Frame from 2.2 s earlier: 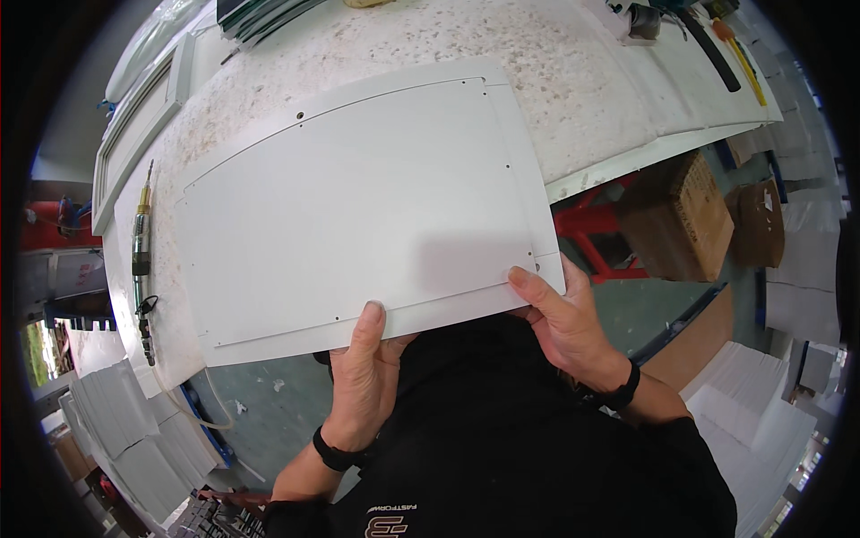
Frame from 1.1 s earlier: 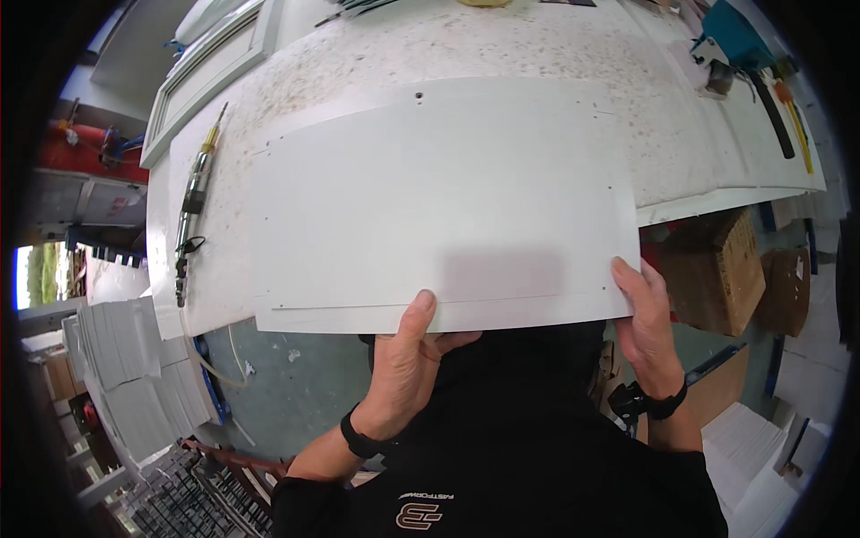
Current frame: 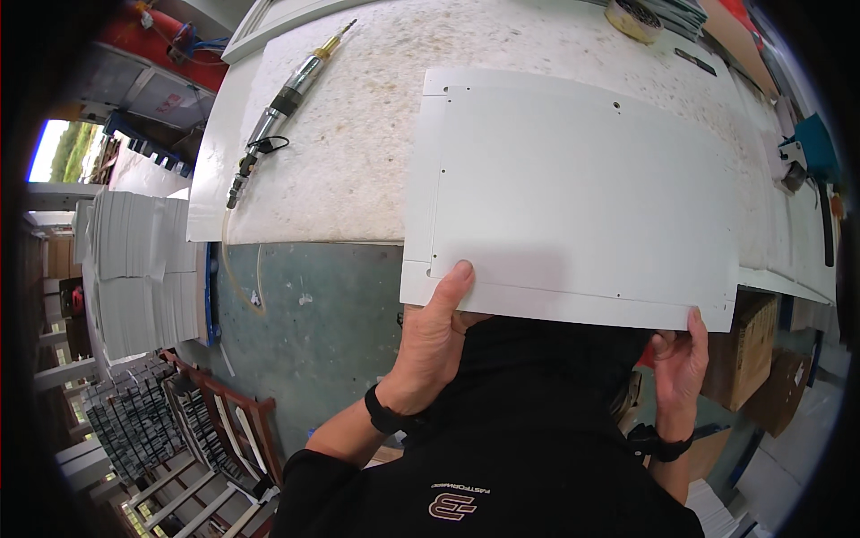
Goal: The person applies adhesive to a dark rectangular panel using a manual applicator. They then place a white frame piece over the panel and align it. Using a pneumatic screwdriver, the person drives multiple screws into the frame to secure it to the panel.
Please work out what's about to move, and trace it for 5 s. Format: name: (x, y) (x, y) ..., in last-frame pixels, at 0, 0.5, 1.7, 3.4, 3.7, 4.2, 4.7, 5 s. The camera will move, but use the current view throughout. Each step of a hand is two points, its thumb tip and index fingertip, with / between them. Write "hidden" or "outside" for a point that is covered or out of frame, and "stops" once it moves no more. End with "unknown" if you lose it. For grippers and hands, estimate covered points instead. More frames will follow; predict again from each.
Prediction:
white framed panel: (585, 195) (585, 205) (512, 222) (510, 177) (492, 173) (485, 182) (468, 198) (454, 190)
left hand: (462, 259)/(465, 234) (442, 271)/(456, 260) (472, 265)/(478, 258) (407, 347)/(408, 329) (381, 325)/(385, 301) (387, 314)/(386, 278) (337, 315)/(336, 284) (395, 303)/(397, 274)
right hand: (698, 310)/(683, 298) (723, 312)/(712, 297) (703, 288)/(683, 273) (551, 277)/(526, 274) (538, 261)/(519, 255) (519, 272)/(508, 256) (570, 274)/(555, 257) (580, 273)/(557, 256)

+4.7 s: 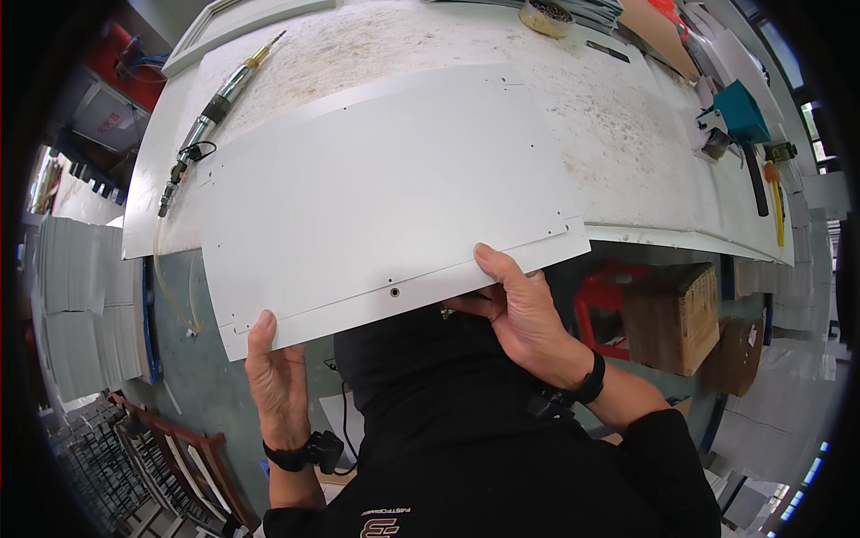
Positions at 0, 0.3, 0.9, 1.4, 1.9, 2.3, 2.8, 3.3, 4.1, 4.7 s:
white framed panel: (387, 202) (374, 195) (376, 205) (392, 194) (499, 122) (505, 108) (496, 111) stops
pneumatic screwdriver: (212, 114) (212, 114) (212, 114) (212, 114) (212, 114) (212, 114) (235, 110) (233, 108) outside outside
translucent air hose: (164, 289) (164, 289) (164, 289) (164, 289) (164, 289) (164, 289) (130, 327) (99, 370) hidden hidden
left hand: (262, 315)/(261, 289) (315, 296)/(317, 272) (302, 299)/(306, 277) (330, 283)/(344, 268) (493, 165)/(522, 178) (479, 177)/(501, 180) (173, 219)/(165, 212) (126, 223)/(117, 227) unknown
right hand: (483, 248)/(469, 239) (492, 244)/(471, 237) (546, 249)/(518, 244) (573, 234)/(564, 252) (659, 171)/(668, 207) (644, 171)/(658, 206) (534, 69)/(545, 53) (227, 122)/(170, 105) (180, 27)/(202, 5) unknown

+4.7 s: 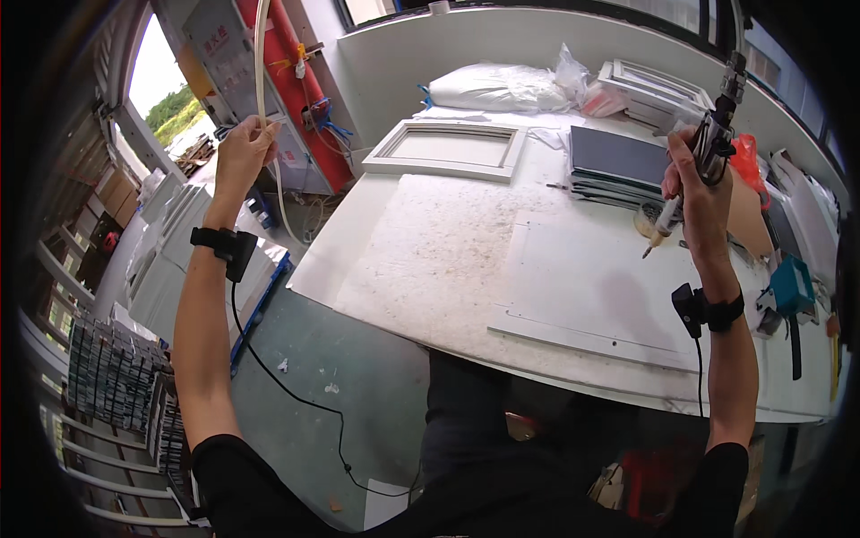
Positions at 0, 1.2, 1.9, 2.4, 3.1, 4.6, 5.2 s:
pneumatic screwdriver: (701, 161) (763, 264) (760, 262) (761, 265) (772, 287) (767, 312) (771, 311)
translucent air hose: (261, 87) (670, 70) (683, 77) (660, 107) (657, 131) (655, 142) (666, 170)
small metal screw: hidden hidden hidden hidden (616, 321) (652, 354) (682, 352)
small bunch of screws: hidden hidden (648, 214) (619, 265) (621, 275) stops
left hand: (276, 127)/(274, 138) (642, 218)/(647, 211) (644, 217)/(644, 211) (623, 272)/(624, 268) (647, 307)/(645, 304) (674, 332)/(672, 326) (674, 351)/(685, 340)
right hand: (672, 135)/(669, 142) (758, 237)/(756, 242) (757, 236)/(755, 240) (759, 238)/(757, 237) (793, 244)/(784, 238) (795, 274)/(780, 257) (762, 272)/(756, 264)

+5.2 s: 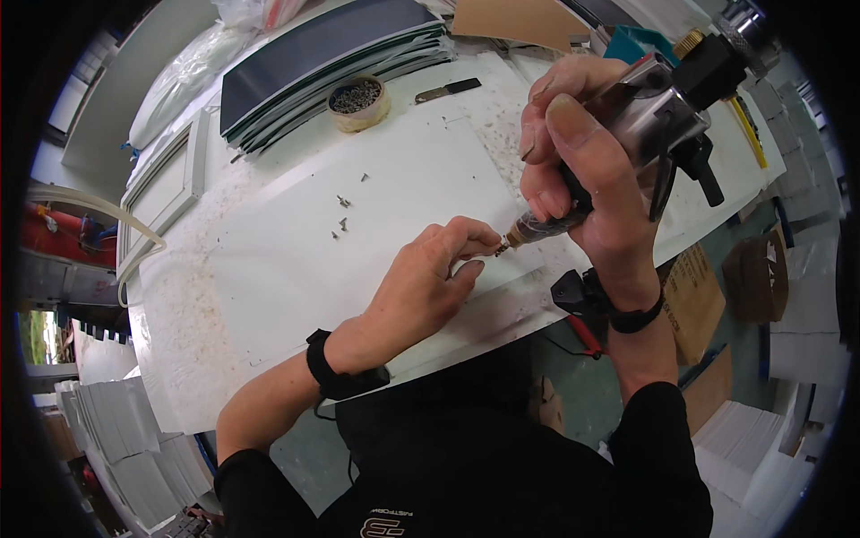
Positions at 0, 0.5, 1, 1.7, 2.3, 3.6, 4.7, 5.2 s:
pneumatic screwdriver: (632, 141) (620, 148) (594, 155) (613, 118) (588, 88) (512, 73) (455, 27) (427, 21)
translucent air hose: (101, 204) (106, 212) (89, 257) (62, 265) (60, 259) (89, 169) (92, 173) (111, 154)
small metal screw: hidden hidden hidden hidden (373, 196) (392, 193) (377, 157) (418, 111)
left hand: (478, 268)/(488, 241) (477, 271)/(488, 239) (490, 298)/(494, 238) (346, 211)/(340, 196) (365, 198)/(363, 197) (389, 206)/(391, 189) (396, 172)/(397, 157) (408, 129)/(421, 114)
right hand: (558, 105)/(539, 87) (519, 133)/(524, 126) (491, 172)/(513, 170) (591, 77)/(538, 26) (629, 28)/outside outside outside outside

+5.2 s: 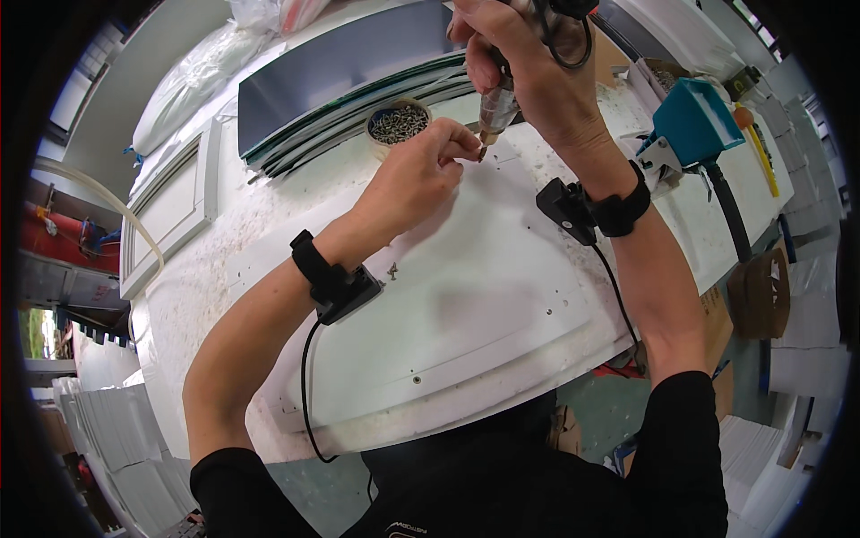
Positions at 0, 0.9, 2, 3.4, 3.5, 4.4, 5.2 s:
pneumatic screwdriver: (517, 61) (494, 58) (631, 198) (655, 225) (655, 226) (358, 422) (220, 471)
translucent air hose: (107, 198) (101, 212) (72, 297) (61, 312) (63, 308) (118, 394) (121, 440)
small metal screw: (410, 220) (410, 220) (410, 220) (406, 178) (409, 182) (316, 390) (333, 379)
left hand: (456, 165)/(469, 148) (389, 189)/(395, 177) (385, 216)/(384, 201) (403, 185)/(400, 177) (406, 185)/(403, 176) (300, 413)/(286, 403) (300, 416)/(289, 404)
right hand: outside/(466, 5) (432, 42)/(452, 58) (674, 107)/(615, 94) (679, 148)/(635, 145) (682, 149)/(638, 145) (350, 389)/(281, 389) (136, 439)/(144, 437)

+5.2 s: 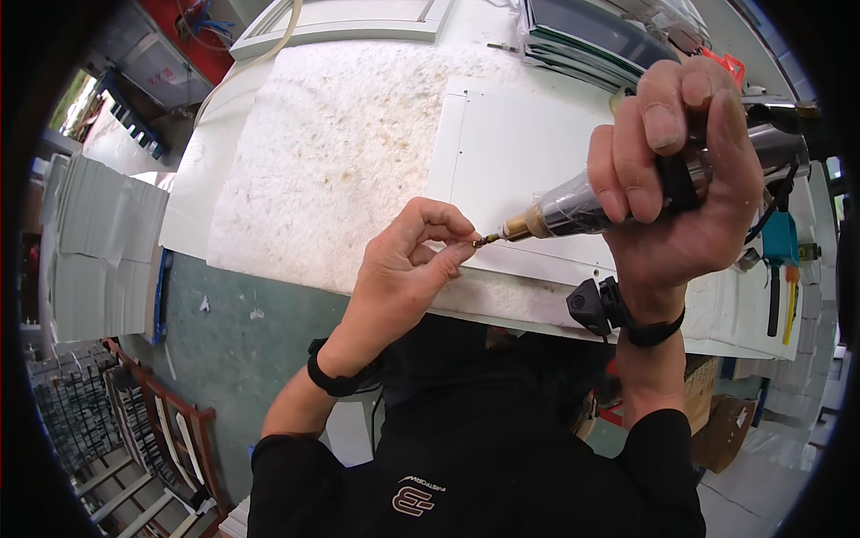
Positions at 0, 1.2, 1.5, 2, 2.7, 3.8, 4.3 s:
pneumatic screwdriver: (658, 182) (567, 116) (555, 122) (675, 100) (760, 180) (739, 131) (714, 103)
translucent air hose: (275, 47) (132, 126) (130, 138) (141, 78) outside outside outside
small metal screw: (478, 243) (460, 235) stops
small metal screw: hidden hidden hidden hidden (607, 183) (568, 162) (556, 152)
left hand: (468, 248)/(461, 229) (431, 258)/(450, 232) (430, 265)/(447, 236) (435, 256)/(453, 235) (591, 189)/(591, 180) (568, 160)/(563, 150) (553, 150)/(549, 141)
right hand: (726, 89)/(673, 75) (478, 83)/(481, 106) (456, 108)/(472, 131) (680, 13)/(623, 38) (781, 147)/(759, 132) (789, 112)/(762, 79) (772, 80)/(741, 52)

